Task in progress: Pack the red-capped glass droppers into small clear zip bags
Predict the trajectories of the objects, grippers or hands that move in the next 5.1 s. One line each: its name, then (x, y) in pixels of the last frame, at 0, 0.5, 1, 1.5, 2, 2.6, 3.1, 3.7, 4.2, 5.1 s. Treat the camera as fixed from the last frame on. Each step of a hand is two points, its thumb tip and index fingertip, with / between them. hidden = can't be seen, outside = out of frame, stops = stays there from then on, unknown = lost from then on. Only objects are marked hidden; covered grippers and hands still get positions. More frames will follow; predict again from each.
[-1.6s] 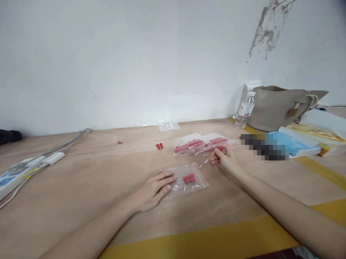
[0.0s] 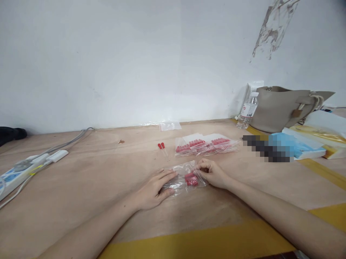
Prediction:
red-capped glass dropper: (165, 150) (165, 150) (166, 146) (208, 154) (194, 170) (182, 174) stops
red-capped glass dropper: (162, 150) (162, 150) (162, 150) (162, 150) (162, 150) (162, 150) (162, 150) (162, 150) (175, 154) (202, 161)
left hand: (174, 191)/(180, 174) (173, 191)/(180, 176) (173, 191)/(179, 177) (173, 190)/(180, 177) (173, 191)/(179, 173) (174, 190)/(181, 173) (174, 190)/(181, 174) (173, 191)/(180, 177) (172, 192)/(177, 181) (173, 191)/(179, 177)
right hand: (195, 172)/(195, 174) (172, 148)/(174, 145) (163, 140)/(167, 137) (205, 150)/(213, 143) (199, 169)/(201, 166) (193, 168)/(193, 167) (192, 169)/(194, 168) (182, 152)/(182, 152) unknown

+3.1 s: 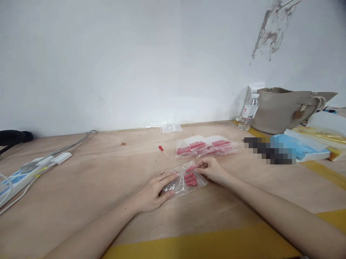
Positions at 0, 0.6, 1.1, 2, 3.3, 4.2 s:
red-capped glass dropper: (164, 152) (164, 152) (176, 156) (202, 163) (183, 176) hidden
clear zip bag of droppers: (184, 180) (185, 180) (184, 182) (186, 181) (186, 183) (163, 162)
left hand: (174, 192)/(181, 176) (174, 193)/(180, 179) (172, 194)/(177, 183) (173, 193)/(179, 180) (173, 195)/(181, 181) (162, 165)/(162, 157)
right hand: (193, 171)/(195, 170) (182, 154)/(182, 154) unknown

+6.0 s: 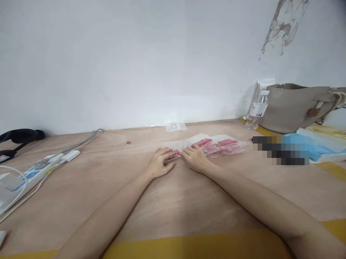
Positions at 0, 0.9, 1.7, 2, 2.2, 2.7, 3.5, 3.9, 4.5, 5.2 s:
clear zip bag of droppers: (170, 151) (170, 152) (173, 150) (172, 150) (171, 152) (148, 150) (140, 153) stops
clear zip bag of droppers: hidden hidden hidden hidden hidden (193, 148) (176, 152) stops
left hand: (173, 162)/(176, 153) (175, 159)/(177, 159) (169, 157)/(169, 158) (161, 157)/(160, 159) (168, 164)/(166, 156) (154, 151)/(152, 158) (174, 163)/(177, 156) (173, 164)/(173, 159) (169, 160)/(170, 161) (176, 160)/(177, 161)
right hand: (183, 155)/(184, 157) (180, 158)/(180, 159) (183, 155)/(183, 157) (183, 155)/(183, 157) (183, 158)/(181, 158) (199, 154)/(192, 151) (190, 159)/(187, 158) (190, 155)/(192, 158) (189, 156)/(191, 159) (179, 158)/(182, 160)

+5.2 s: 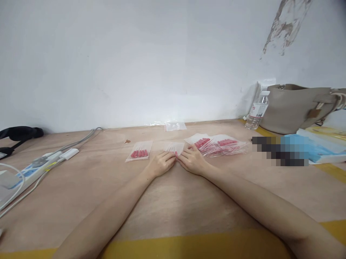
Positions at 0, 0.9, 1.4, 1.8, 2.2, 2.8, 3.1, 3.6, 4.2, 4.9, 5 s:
clear zip bag of droppers: (174, 150) (176, 149) (171, 149) (144, 145) (145, 148) (142, 150) stops
clear zip bag of droppers: (199, 142) (199, 142) (198, 140) (197, 143) (180, 148) (177, 150) (176, 150) (175, 150) stops
left hand: (175, 159)/(176, 160) (167, 157)/(168, 156) (163, 152)/(170, 149) (140, 149)/(146, 146) (154, 161)/(157, 150) (170, 160)/(171, 161) (169, 159)/(167, 162) (175, 158)/(176, 159) (175, 157)/(175, 160) (172, 158)/(176, 153) (168, 155)/(173, 151)
right hand: (178, 158)/(181, 159) (189, 153)/(188, 155) (190, 151)/(193, 141) (199, 147)/(197, 146) (181, 157)/(175, 154) (188, 155)/(188, 156) (189, 154)/(190, 156) (182, 157)/(183, 158) (183, 156)/(182, 157) (188, 157)/(187, 155) (188, 157)/(188, 151)

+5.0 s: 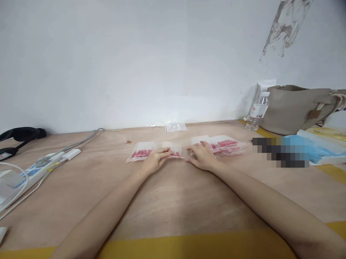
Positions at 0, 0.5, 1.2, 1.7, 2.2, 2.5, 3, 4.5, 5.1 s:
clear zip bag of droppers: (172, 151) (153, 151) (144, 150) stops
clear zip bag of droppers: (201, 143) (195, 146) (179, 150) (178, 149) (178, 149) (178, 149) (180, 149) (159, 150) (156, 151)
clear zip bag of droppers: hidden hidden (204, 144) (204, 144) (204, 144) (204, 144) (204, 144) (185, 149) (182, 149)
left hand: (169, 155)/(173, 152) (154, 156)/(155, 151) (174, 160)/(177, 158) (175, 160)/(177, 158) (183, 156)/(184, 157) (183, 157)/(183, 159) (177, 156)/(175, 159) (163, 164)/(167, 159) (183, 161)/(186, 159)
right hand: (188, 157)/(188, 152) (189, 156)/(186, 152) (194, 156)/(189, 155) (193, 154)/(193, 157) (187, 156)/(189, 158) (187, 156)/(187, 158) (194, 154)/(193, 156) (184, 162)/(180, 152) (194, 155)/(192, 156)

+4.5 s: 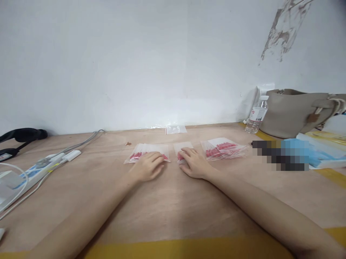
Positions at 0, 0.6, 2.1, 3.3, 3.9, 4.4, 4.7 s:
clear zip bag of droppers: (184, 152) (182, 152) (182, 152) (166, 154) (163, 152) stops
clear zip bag of droppers: (217, 147) (217, 147) (217, 147) (213, 149) (182, 153) (183, 153) (184, 153)
left hand: (162, 166)/(166, 162) (182, 163)/(186, 161) (180, 158)/(179, 161) (167, 169)/(168, 155) (181, 167)/(184, 157) (181, 162)/(182, 163) (180, 161)/(181, 163)
right hand: (184, 165)/(179, 154) (194, 158)/(191, 159) (195, 156)/(194, 158) (218, 140)/(218, 142) (188, 163)/(183, 155) (194, 158)/(193, 160) (198, 159)/(197, 161)

